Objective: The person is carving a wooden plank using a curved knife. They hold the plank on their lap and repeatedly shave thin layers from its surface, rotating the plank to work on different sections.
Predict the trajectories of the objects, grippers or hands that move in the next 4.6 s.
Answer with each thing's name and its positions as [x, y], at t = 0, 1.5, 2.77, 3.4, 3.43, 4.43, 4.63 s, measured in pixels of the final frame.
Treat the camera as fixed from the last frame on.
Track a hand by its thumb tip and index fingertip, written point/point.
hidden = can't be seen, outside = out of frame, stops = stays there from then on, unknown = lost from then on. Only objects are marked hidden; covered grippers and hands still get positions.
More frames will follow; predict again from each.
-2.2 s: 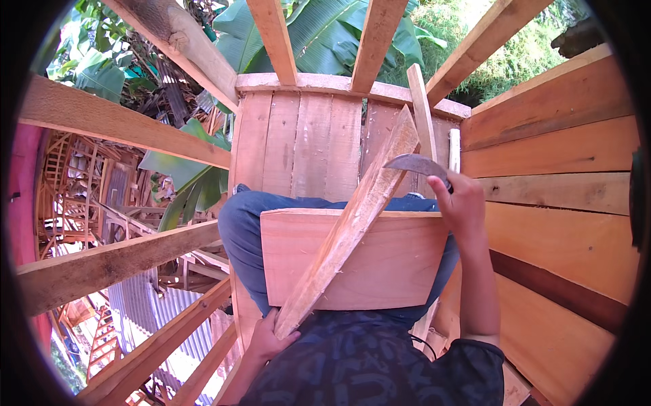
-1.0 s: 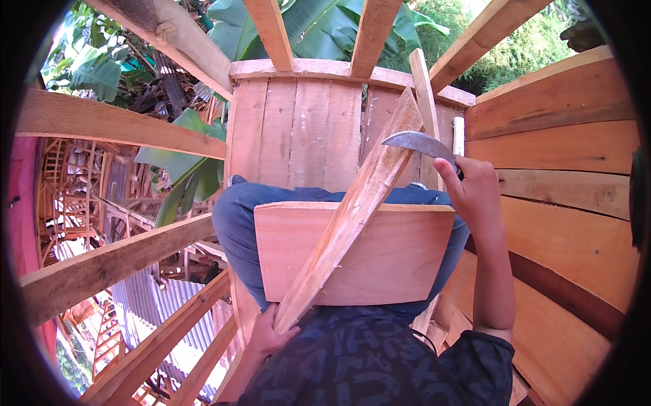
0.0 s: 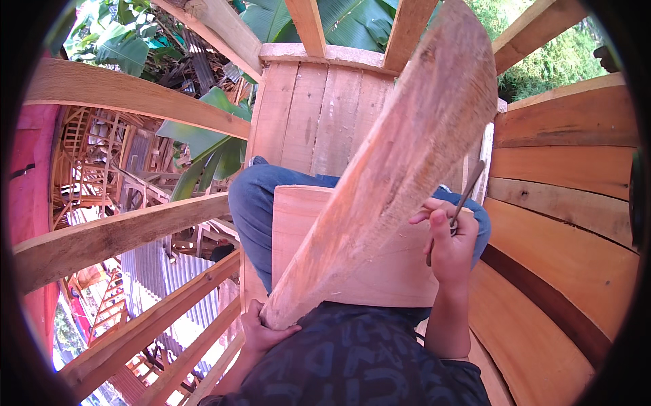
long carved wooden plank with pointed tip: [381, 183] [381, 202] [377, 200] [375, 188] [372, 189] [366, 187] [371, 196]
curved knife with dark handle: [463, 200] [366, 240] [360, 250] [382, 242] [363, 252] [380, 229] [412, 205]
left hand: [299, 327]/[269, 312] [301, 314]/[293, 304] [299, 314]/[292, 303] [307, 308]/[297, 296] stops
right hand: [437, 206]/[426, 228] [376, 253]/[405, 258] [368, 264]/[402, 270] [384, 258]/[410, 262] [377, 261]/[404, 264] [384, 249]/[411, 255] [437, 211]/[455, 227]

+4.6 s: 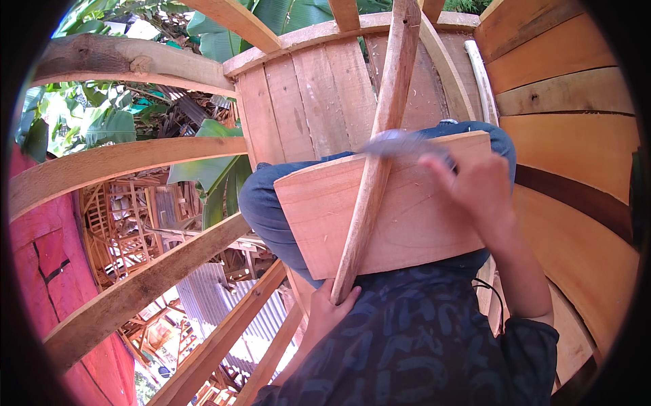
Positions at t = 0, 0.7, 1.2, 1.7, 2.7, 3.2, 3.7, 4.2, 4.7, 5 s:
long carved wooden plank with pointed tip: [379, 157] [392, 162] [398, 153] [405, 146] [412, 148] [405, 148] [402, 146] [402, 153] [373, 167] [380, 176]
curved knife with dark handle: [415, 148] [430, 121] [408, 161] [414, 153] [485, 33] [439, 27] [437, 44] [444, 97] [442, 102] [432, 79]
left hand: [359, 289]/[346, 281] [360, 292]/[347, 285] [358, 295]/[346, 285] [360, 294]/[347, 284] [359, 292]/[349, 286] [360, 290]/[350, 283] [362, 290]/[348, 282] [364, 287]/[347, 283] [343, 310]/[324, 292] [337, 307]/[316, 290]
right hand: [442, 144]/[471, 156] [462, 130]/[493, 149] [429, 163]/[473, 169] [425, 167]/[466, 163] [478, 56]/[506, 84] [448, 48]/[482, 73] [442, 70]/[482, 82] [446, 105]/[464, 117] [449, 126]/[472, 139] [444, 93]/[472, 111]

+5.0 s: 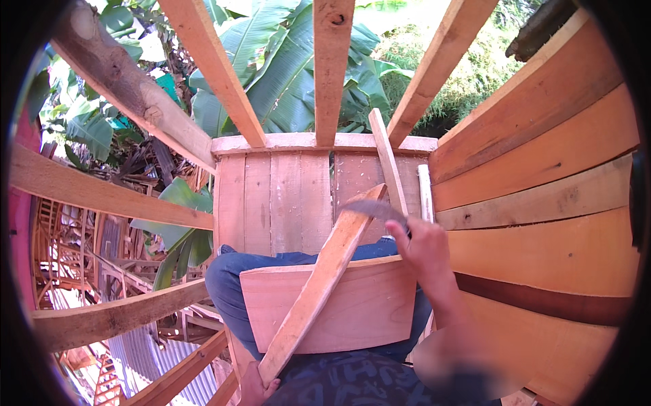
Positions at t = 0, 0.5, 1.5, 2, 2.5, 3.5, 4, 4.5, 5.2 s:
long carved wooden plank with pointed tip: [325, 276] [272, 236] [306, 273] [326, 263] [333, 264] [345, 265] [354, 270] [349, 270] [356, 272]
curved knife with dark handle: [380, 211] [370, 192] [332, 272] [375, 219] [373, 245] [399, 220] [438, 195] [407, 222] [421, 206]
left hand: [278, 380]/[258, 363] [283, 324]/[267, 305] [292, 370]/[279, 355] [299, 367]/[287, 352] [300, 366]/[289, 352] stops
right hand: [387, 225]/[408, 236] [376, 216]/[395, 232] [341, 280]/[372, 274] [377, 232]/[409, 236] [374, 260]/[404, 261] [396, 239]/[422, 241] [445, 207]/[455, 227] [409, 240]/[431, 252] [415, 232]/[435, 245]

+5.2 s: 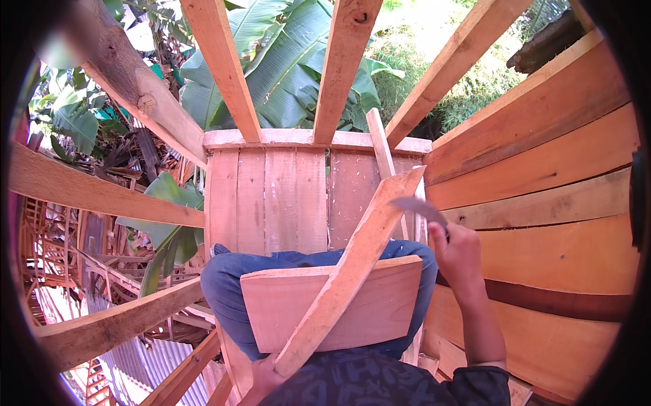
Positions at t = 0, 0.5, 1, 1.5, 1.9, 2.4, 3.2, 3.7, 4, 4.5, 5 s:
curved knife with dark handle: [425, 210] [378, 275] [384, 254] [396, 227] [395, 239] [360, 286] [398, 230] [403, 230] [404, 220] [368, 278] [406, 214]
right hand: [420, 235]/[437, 248] [395, 274]/[417, 279] [396, 265]/[417, 272] [392, 253]/[413, 256] [391, 260]/[415, 262] [383, 269]/[406, 271] [394, 250]/[417, 253] [400, 246]/[419, 250] [396, 243]/[413, 254] [385, 266]/[409, 264] [398, 238]/[416, 248]

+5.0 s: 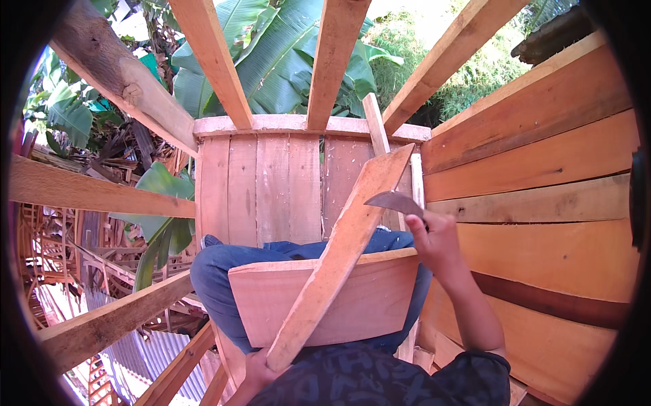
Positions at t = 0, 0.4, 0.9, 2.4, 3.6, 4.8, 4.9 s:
curved knife with dark handle: [403, 204] [384, 223] [392, 215] [385, 230] [408, 193] [413, 188] [412, 185]
right hand: [394, 230]/[413, 240] [381, 243]/[401, 245] [382, 244]/[407, 244] [389, 242]/[416, 244] [405, 214]/[425, 221] [404, 215]/[423, 220] [409, 205]/[426, 213]

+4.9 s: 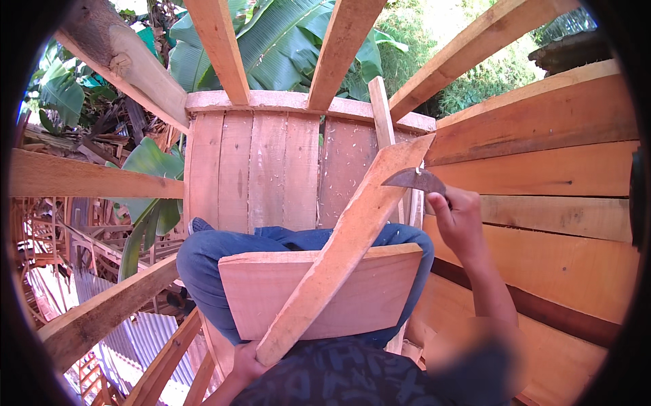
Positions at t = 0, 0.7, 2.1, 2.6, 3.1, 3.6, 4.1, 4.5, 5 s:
long carved wooden plank with pointed tip: [345, 249] [352, 251] hidden hidden [338, 246] [337, 246] [334, 243] [331, 241] [329, 240]
curved knife with dark handle: [422, 180] [429, 139] [435, 188] [411, 198] [385, 230] [373, 239] [418, 192] [431, 167] [431, 161]
right hand: [419, 201]/[433, 210] [436, 176]/[442, 192] [425, 217]/[447, 225] [405, 232]/[429, 237] [393, 239]/[423, 238] [384, 244]/[414, 241] [417, 209]/[436, 220] [424, 194]/[439, 209] [404, 221]/[424, 230]

